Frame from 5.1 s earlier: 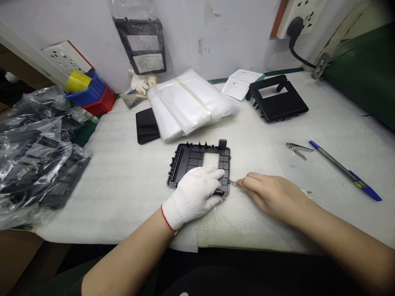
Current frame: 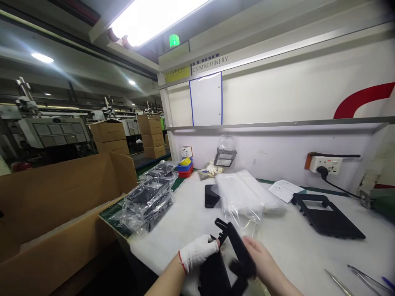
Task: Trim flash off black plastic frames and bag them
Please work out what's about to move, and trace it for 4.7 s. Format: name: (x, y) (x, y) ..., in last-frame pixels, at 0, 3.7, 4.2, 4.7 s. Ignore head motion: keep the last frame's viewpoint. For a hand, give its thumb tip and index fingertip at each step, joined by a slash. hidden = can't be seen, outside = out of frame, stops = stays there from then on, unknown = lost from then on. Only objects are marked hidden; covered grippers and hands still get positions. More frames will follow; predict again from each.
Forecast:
black plastic frame: (225, 261) hidden hidden (216, 239)
clear plastic bag: (241, 206) (256, 289) (223, 279) (199, 272)
right hand: (239, 234)/(244, 249) outside unknown

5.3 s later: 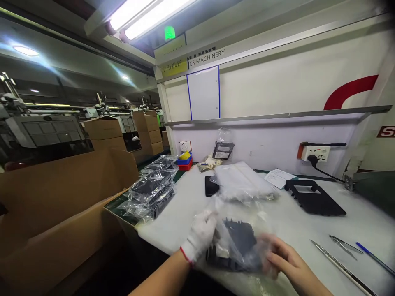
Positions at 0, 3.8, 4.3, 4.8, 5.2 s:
black plastic frame: (235, 244) (187, 205) stops
black plastic frame: hidden (326, 259) (315, 252) (310, 251) (280, 241)
clear plastic bag: (236, 234) (179, 208) stops
left hand: (215, 221)/(220, 224) (291, 257)/(287, 232) (288, 249)/(289, 233) (276, 243)/(288, 245) (261, 225)/(264, 241)

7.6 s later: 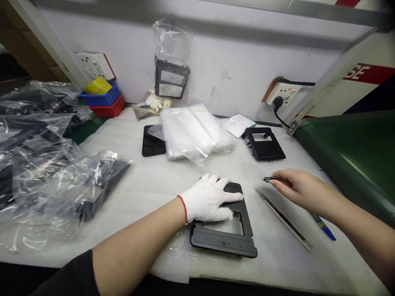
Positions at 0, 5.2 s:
black plastic frame: (223, 219) (227, 232)
metal nail clipper: (274, 179) (291, 195)
left hand: (233, 215)/(243, 198) (197, 211)/(217, 213)
right hand: (270, 182)/(269, 185) (290, 268)/(265, 270)

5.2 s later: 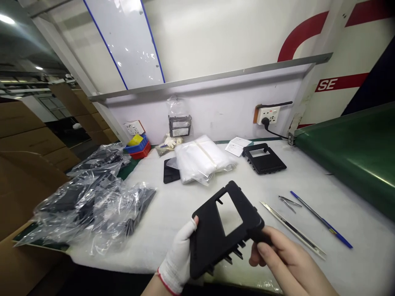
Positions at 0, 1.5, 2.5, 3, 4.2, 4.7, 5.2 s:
black plastic frame: (223, 229) (214, 208) (219, 206) stops
slim metal craft knife: (293, 229) (290, 214) (275, 224) stops
left hand: (203, 216)/(218, 218) (225, 233)/(226, 218) (237, 230)/(240, 222) stops
right hand: (261, 245)/(251, 254) (278, 208)/(278, 209) (255, 218)/(258, 225) stops

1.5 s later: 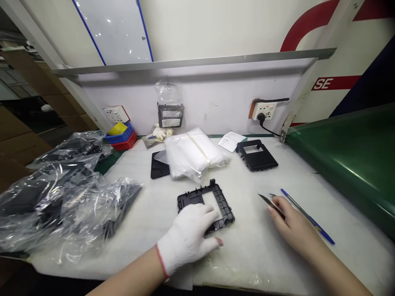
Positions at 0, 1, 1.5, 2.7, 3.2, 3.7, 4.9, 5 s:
slim metal craft knife: (281, 214) (266, 224) stops
left hand: (216, 236)/(218, 219) (228, 230)/(231, 221) stops
right hand: (269, 208)/(268, 208) (246, 217)/(248, 223) (246, 218)/(249, 225) stops

